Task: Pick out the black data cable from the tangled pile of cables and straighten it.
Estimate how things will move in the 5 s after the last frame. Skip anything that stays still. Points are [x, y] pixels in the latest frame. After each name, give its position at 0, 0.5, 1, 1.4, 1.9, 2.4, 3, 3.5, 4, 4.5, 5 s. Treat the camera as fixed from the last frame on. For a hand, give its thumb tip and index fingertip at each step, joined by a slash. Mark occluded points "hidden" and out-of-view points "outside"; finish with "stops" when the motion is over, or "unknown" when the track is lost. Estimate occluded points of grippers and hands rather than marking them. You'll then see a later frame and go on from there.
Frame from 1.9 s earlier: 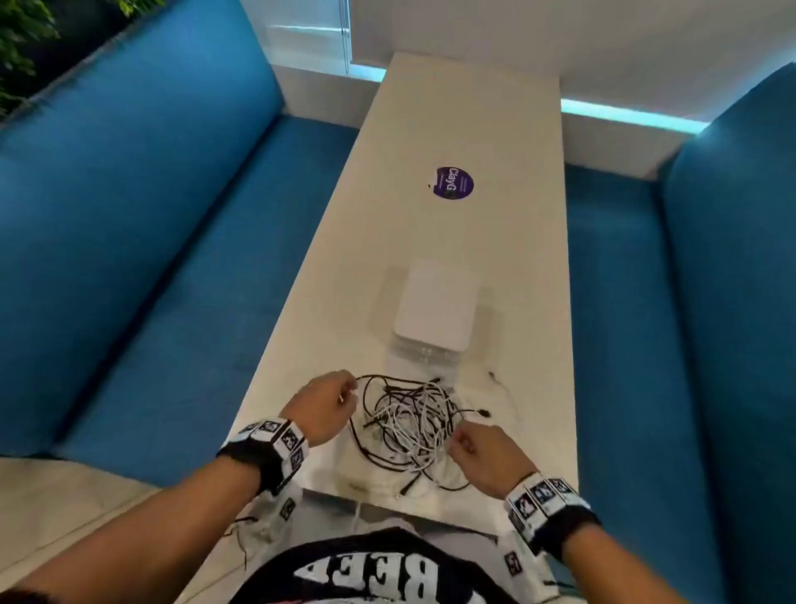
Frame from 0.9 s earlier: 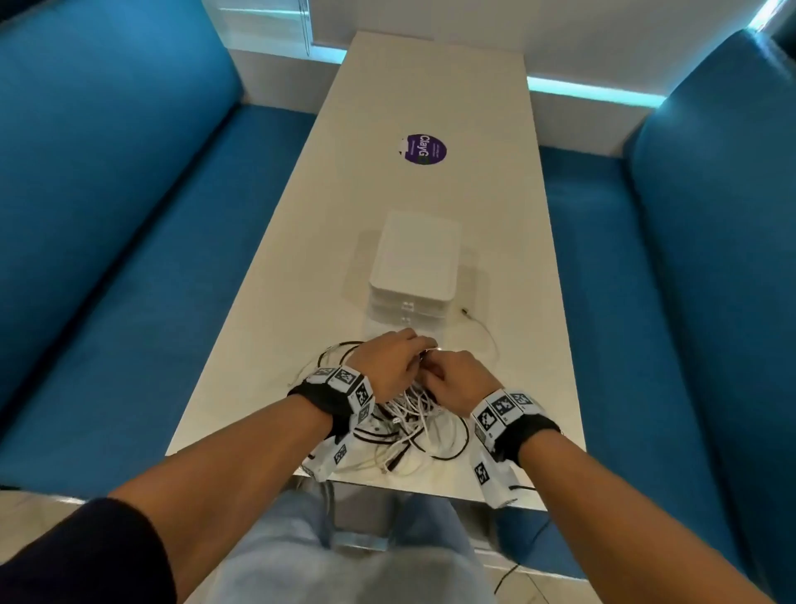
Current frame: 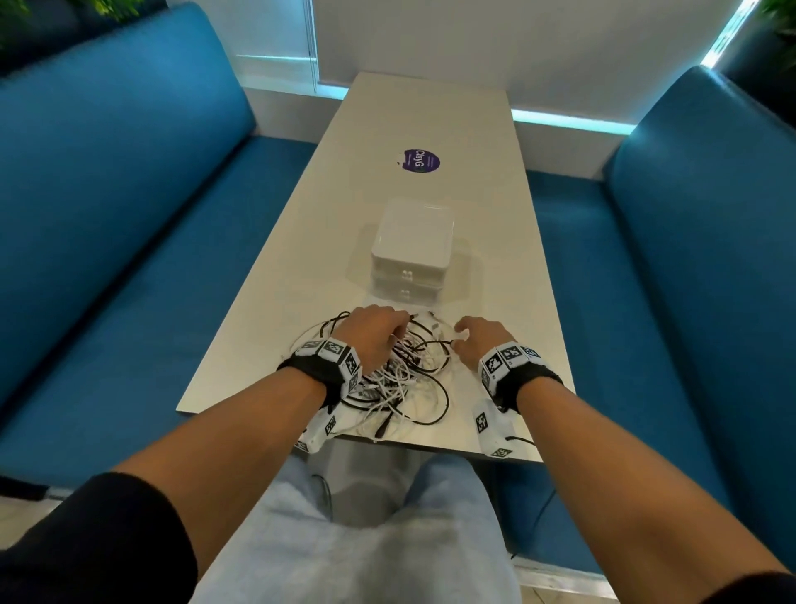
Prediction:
tangled pile of black and white cables: [388, 377] [390, 388] [383, 390] [381, 380] [361, 351] [354, 354] [349, 347] [337, 348] [345, 349] [335, 340] [332, 338]
thin black data cable: [435, 342] [443, 350] [441, 349] [439, 348] [445, 331] [440, 336] [447, 341] [456, 364] [462, 359] [447, 347] [431, 334]
left hand: [387, 335]/[398, 338] [389, 348]/[395, 353] [392, 348]/[397, 349] [392, 336]/[395, 339] [431, 338]/[429, 327] [408, 352]/[422, 347] [424, 351]/[419, 349] [429, 355]/[416, 352] [448, 365]/[437, 359] [408, 346]/[412, 339] [422, 346]/[416, 339]
right hand: [455, 342]/[459, 329] [477, 353]/[479, 347] [427, 334]/[411, 316] [471, 344]/[449, 336] [460, 335]/[456, 327] [431, 336]/[436, 333] [464, 336]/[463, 335] [464, 322]/[451, 326] [460, 315]/[446, 317] [463, 329]/[458, 333] [435, 336]/[428, 339]

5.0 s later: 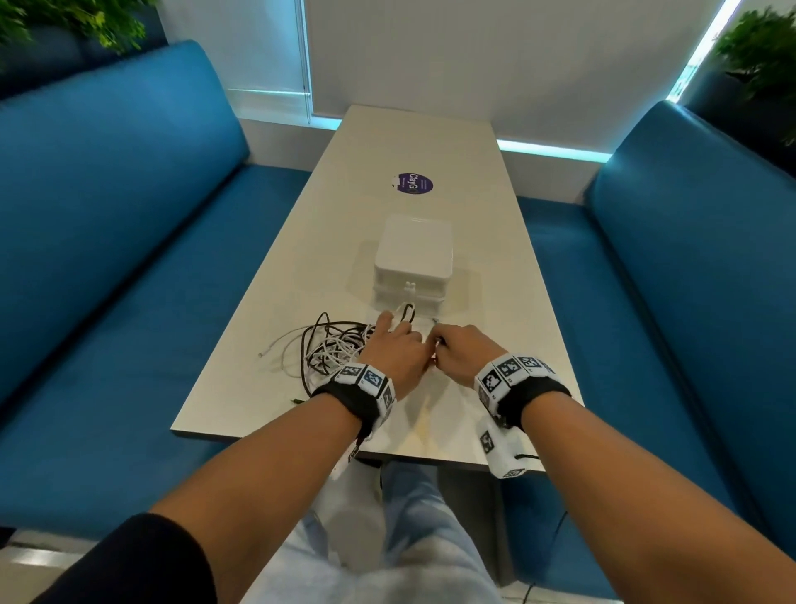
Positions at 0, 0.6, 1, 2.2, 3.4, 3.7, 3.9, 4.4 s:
tangled pile of black and white cables: [336, 350] [335, 348] [335, 351] [323, 352] [322, 356] [320, 358] [321, 355] [328, 358]
thin black data cable: [437, 344] [446, 353] [431, 358] [501, 362] [524, 325] [532, 333] [523, 335] [518, 309]
left hand: [428, 356]/[421, 350] [411, 360]/[402, 358] [416, 357]/[412, 359] [402, 360]/[397, 366] [400, 361]/[395, 365] [389, 369]/[392, 370] [390, 363]/[397, 365] [394, 367]/[403, 355]
right hand: [442, 345]/[434, 348] [477, 348]/[473, 354] [436, 357]/[433, 356] [417, 361]/[417, 372] [433, 352]/[438, 359] [448, 349]/[456, 353] [415, 356]/[420, 362] [421, 349]/[436, 360]

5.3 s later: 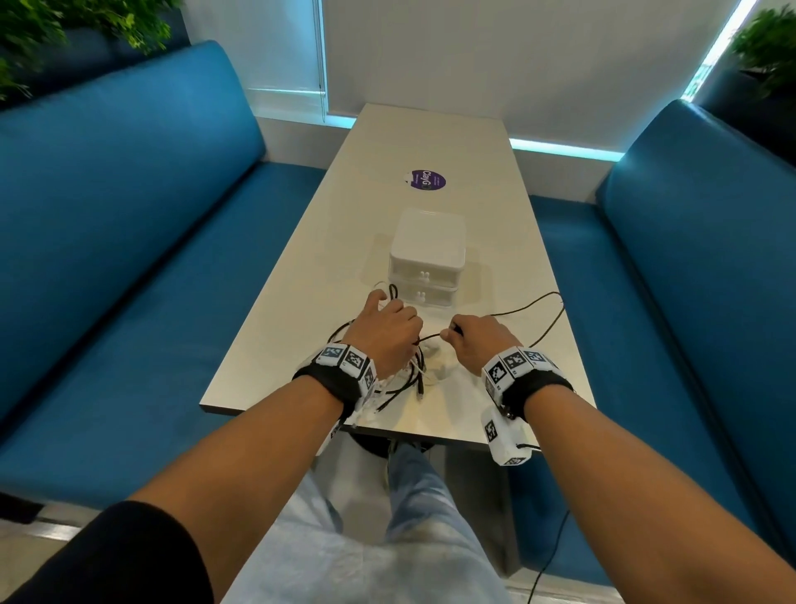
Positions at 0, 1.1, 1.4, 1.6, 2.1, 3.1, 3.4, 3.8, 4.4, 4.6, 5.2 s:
tangled pile of black and white cables: [398, 377] [405, 375] [362, 337] [358, 338] [409, 373] [407, 382] [404, 373] [401, 369] [403, 373] [394, 362] [398, 383]
thin black data cable: [540, 300] [539, 299] [530, 305] [528, 308] [535, 292] [517, 288] [522, 275] [523, 277] [498, 267] [507, 268] [496, 275]
left hand: [412, 339]/[409, 336] [417, 336]/[409, 344] [414, 341]/[425, 336] [414, 342]/[417, 344] [400, 343]/[406, 344] [419, 345]/[412, 339] [413, 343]/[414, 330] [404, 344]/[411, 330] [411, 343]/[409, 338] [395, 341]/[402, 330] [421, 345]/[409, 346]
right hand: [444, 328]/[457, 339] [458, 330]/[465, 337] [434, 341]/[430, 346] [431, 348]/[430, 355] [438, 326]/[446, 330] [425, 350]/[437, 359] [439, 335]/[452, 347] [457, 333]/[470, 342] [428, 340]/[438, 346] [445, 332]/[459, 342] [430, 338]/[437, 347]

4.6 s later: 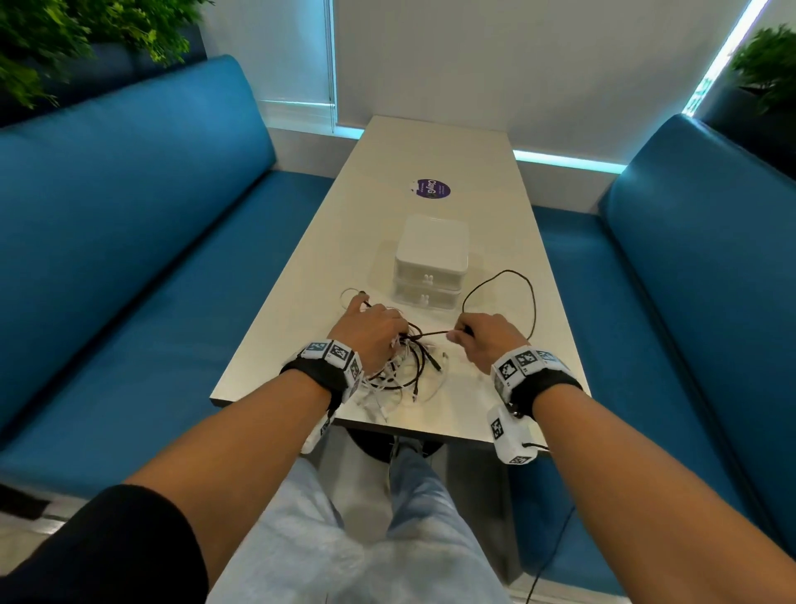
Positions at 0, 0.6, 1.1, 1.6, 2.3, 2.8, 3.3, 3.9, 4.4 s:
tangled pile of black and white cables: [398, 361] [402, 381] [399, 370] [402, 376] [406, 381] [404, 370] [405, 359] [407, 360] [410, 366]
thin black data cable: [507, 271] [497, 278] [508, 299] [491, 304] [495, 312] [499, 304] stops
left hand: [399, 341]/[406, 330] [424, 345]/[413, 346] [403, 338]/[402, 336] [411, 343]/[416, 334] [413, 343]/[413, 339] [409, 345]/[410, 333] [397, 338]/[403, 325] [407, 323]/[401, 326] [407, 343]/[419, 292]
right hand: [448, 332]/[461, 343] [433, 338]/[440, 347] [490, 331]/[497, 339] [428, 340]/[425, 331] [426, 342]/[429, 349] [435, 331]/[435, 339] [435, 325]/[441, 330] [431, 325]/[448, 344] [433, 328]/[437, 335]

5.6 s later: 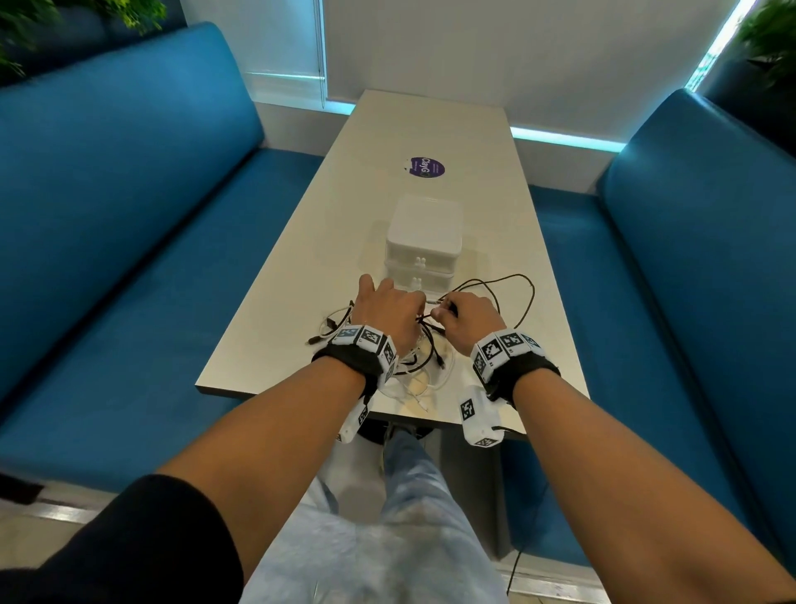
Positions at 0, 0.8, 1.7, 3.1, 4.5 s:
tangled pile of black and white cables: [408, 355] [403, 345] [406, 346] [362, 323] [356, 324]
thin black data cable: [500, 284] [502, 288] [502, 284] [565, 330] [548, 334]
left hand: [415, 318]/[415, 312] [380, 315]/[403, 304] [394, 325]/[407, 303] [414, 332]/[431, 320] [439, 315]/[425, 335]
right hand: [434, 309]/[443, 318] [435, 313]/[445, 323] [451, 297]/[455, 310] [504, 343]/[521, 319] [441, 315]/[434, 322]

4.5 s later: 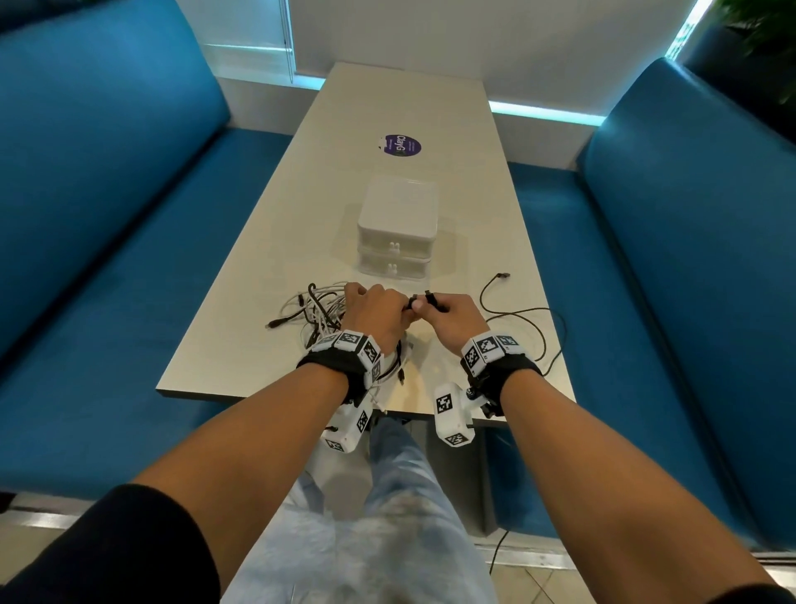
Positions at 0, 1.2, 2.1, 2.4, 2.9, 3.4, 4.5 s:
black cable with thick plug: [425, 300] [424, 333] [419, 323] [415, 334] [418, 321] [426, 310] [419, 322]
left hand: [414, 303]/[401, 324] [375, 328]/[380, 326] [378, 331]/[394, 319] [391, 331]/[388, 335] [395, 327]/[389, 327] [386, 316]/[398, 297] [390, 327]/[390, 333]
right hand: [417, 304]/[410, 311] [456, 306]/[461, 311] [435, 307]/[447, 308] [420, 303]/[430, 312] [415, 321]/[422, 326] [431, 307]/[440, 311] [423, 327]/[412, 306]

